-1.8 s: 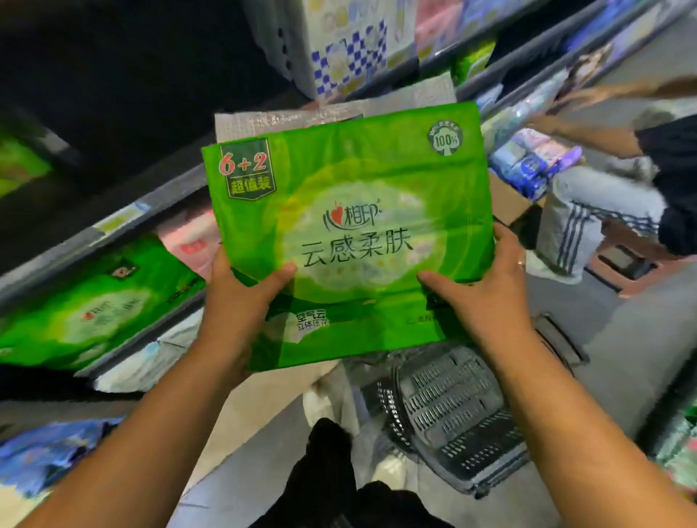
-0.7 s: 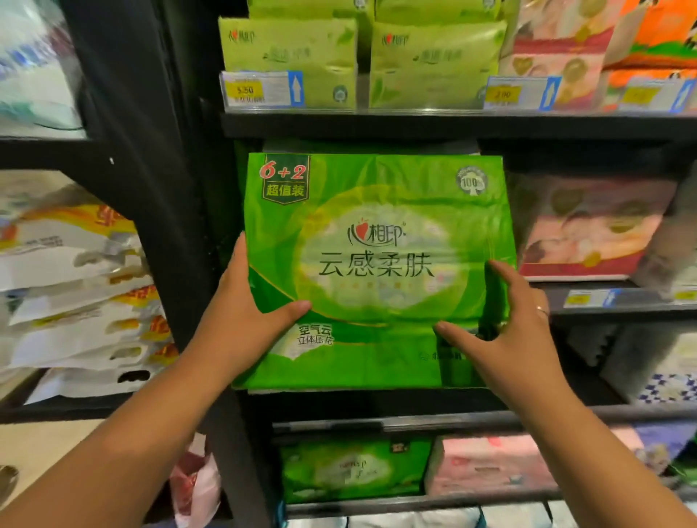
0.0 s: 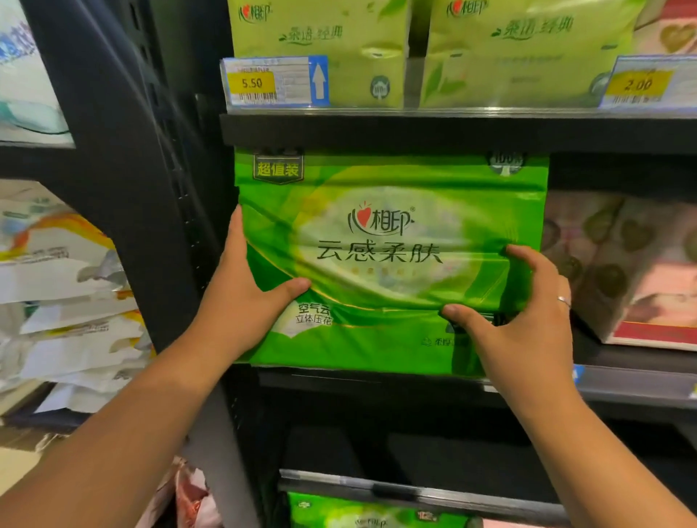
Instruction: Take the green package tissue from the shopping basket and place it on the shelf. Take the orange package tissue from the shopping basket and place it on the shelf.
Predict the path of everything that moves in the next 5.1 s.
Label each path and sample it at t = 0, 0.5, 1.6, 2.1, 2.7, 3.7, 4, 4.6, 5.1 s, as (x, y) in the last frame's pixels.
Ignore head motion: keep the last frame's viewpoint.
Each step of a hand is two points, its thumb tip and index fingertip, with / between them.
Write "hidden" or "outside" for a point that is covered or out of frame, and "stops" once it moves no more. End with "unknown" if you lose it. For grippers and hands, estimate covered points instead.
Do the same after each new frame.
green tissue pack: (387, 256) (384, 266) (373, 271) (373, 266) (360, 260) (351, 243) (351, 243) hidden hidden
left hand: (308, 280)/(246, 197) (298, 307)/(261, 252) (295, 292)/(246, 267) (333, 300)/(281, 220) (344, 323)/(331, 237) (459, 509)/(475, 422) outside outside outside
right hand: (446, 308)/(510, 241) (472, 350)/(494, 280) (442, 332)/(484, 274) (425, 301)/(532, 225) (388, 348)/(420, 249) (507, 524)/(541, 459) outside outside outside

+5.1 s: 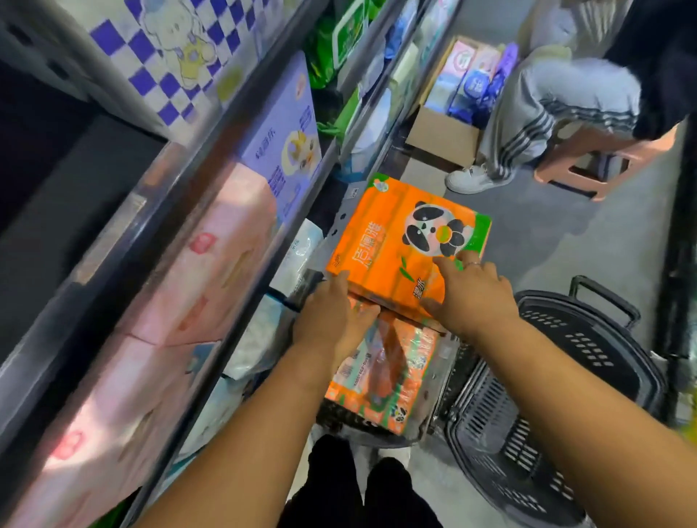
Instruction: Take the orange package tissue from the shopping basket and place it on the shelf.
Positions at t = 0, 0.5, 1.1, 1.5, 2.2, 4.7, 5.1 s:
orange panda tissue pack: (408, 245) (396, 248) (408, 261) (413, 268) (325, 491) outside outside
left hand: (380, 299)/(349, 270) (398, 285)/(357, 269) (378, 263)/(344, 244) (375, 273)/(342, 244) (230, 488)/(102, 420) outside outside
right hand: (417, 292)/(438, 250) (414, 238)/(433, 192) (428, 265)/(456, 236) (436, 281)/(465, 240) (400, 473)/(463, 314) outside outside

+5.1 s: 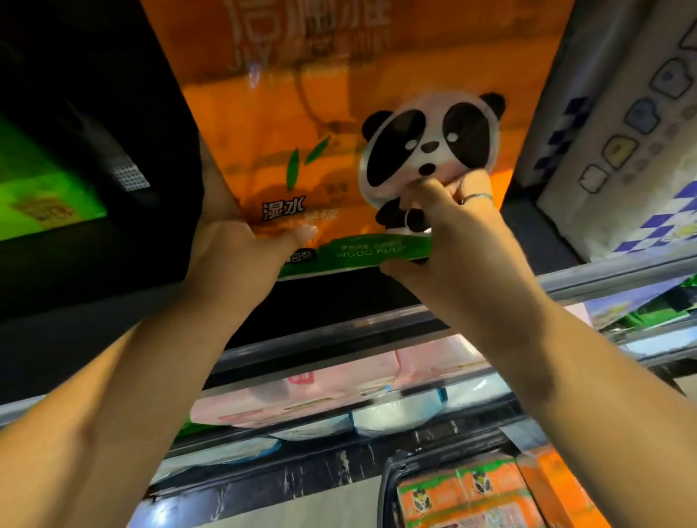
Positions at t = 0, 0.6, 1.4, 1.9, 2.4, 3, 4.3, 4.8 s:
orange panda tissue pack: (365, 125) (377, 73) (390, 40) (401, 49) (399, 129) stops
orange panda tissue pack: (466, 501) (466, 501) (466, 501) (466, 501) (466, 501) (466, 501) outside outside
left hand: (315, 219)/(261, 162) (329, 158)/(263, 96) (339, 152)/(320, 114) (354, 173)/(347, 109) (406, 386)/(402, 295) outside (368, 512)/outside outside
right hand: (391, 243)/(402, 190) (399, 203)/(383, 143) (413, 165)/(389, 107) (408, 170)/(416, 135) (471, 430)/(496, 361) outside outside outside

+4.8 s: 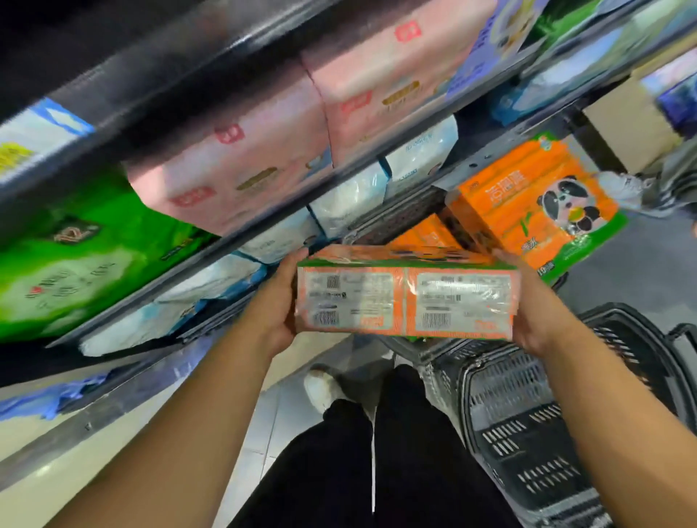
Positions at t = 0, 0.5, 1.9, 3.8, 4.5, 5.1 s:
orange panda tissue pack: (405, 292) (405, 291) outside outside outside outside
left hand: (309, 247)/(333, 266) (311, 307)/(298, 253) outside outside outside (442, 237)/(436, 188)
right hand: (492, 250)/(458, 264) (518, 317)/(509, 262) outside outside outside (500, 249)/(526, 218)

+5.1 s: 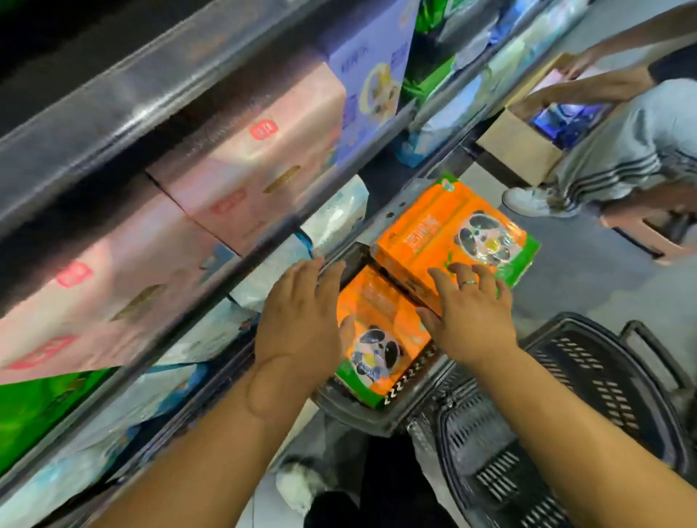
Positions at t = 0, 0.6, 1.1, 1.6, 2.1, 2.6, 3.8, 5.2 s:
orange panda tissue pack: (457, 240) (454, 243) (451, 254) (420, 280) (329, 323) hidden hidden outside
left hand: (353, 321)/(335, 270) (441, 262)/(391, 251) (426, 268)/(387, 255) (391, 296)/(346, 270) (281, 356)/(197, 305) outside unknown
right hand: (422, 311)/(438, 273) (475, 237)/(502, 204) (467, 252)/(490, 232) (445, 297)/(469, 269) (407, 325)/(458, 263) (301, 284)/(341, 71) outside outside

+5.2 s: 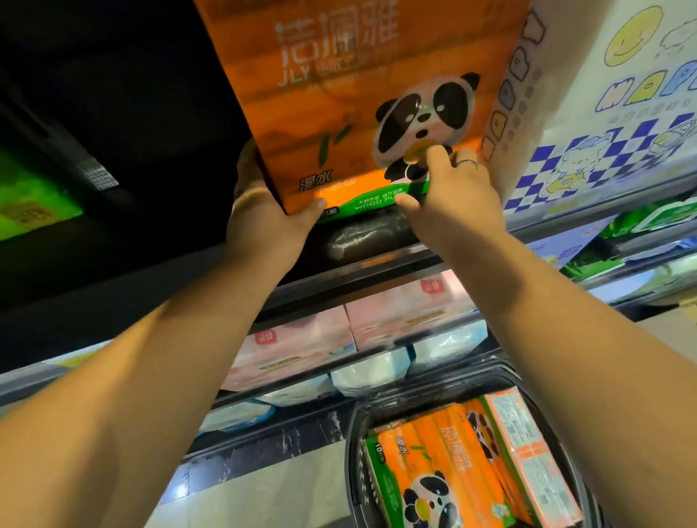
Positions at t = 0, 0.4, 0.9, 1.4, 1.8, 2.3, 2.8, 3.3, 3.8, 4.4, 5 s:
orange panda tissue pack: (525, 455) (525, 455) (525, 455) (525, 455) (537, 455) (543, 466) (520, 498) (507, 491) (497, 509) outside hidden
left hand: (319, 194)/(256, 141) (342, 303)/(305, 226) (452, 475)/(440, 416) (481, 463)/(481, 417) (490, 440)/(522, 415) (485, 425)/(526, 404) (437, 493)/(465, 462) (469, 442)/(452, 421) (429, 471)/(424, 430) outside/(311, 464) outside
right hand: (399, 192)/(425, 159) (417, 299)/(443, 253) (497, 492)/(528, 460) (513, 489)/(558, 460) (513, 482)/(555, 461) (513, 495)/(554, 471) outside (499, 491)/(512, 527) outside outside outside/(393, 504)

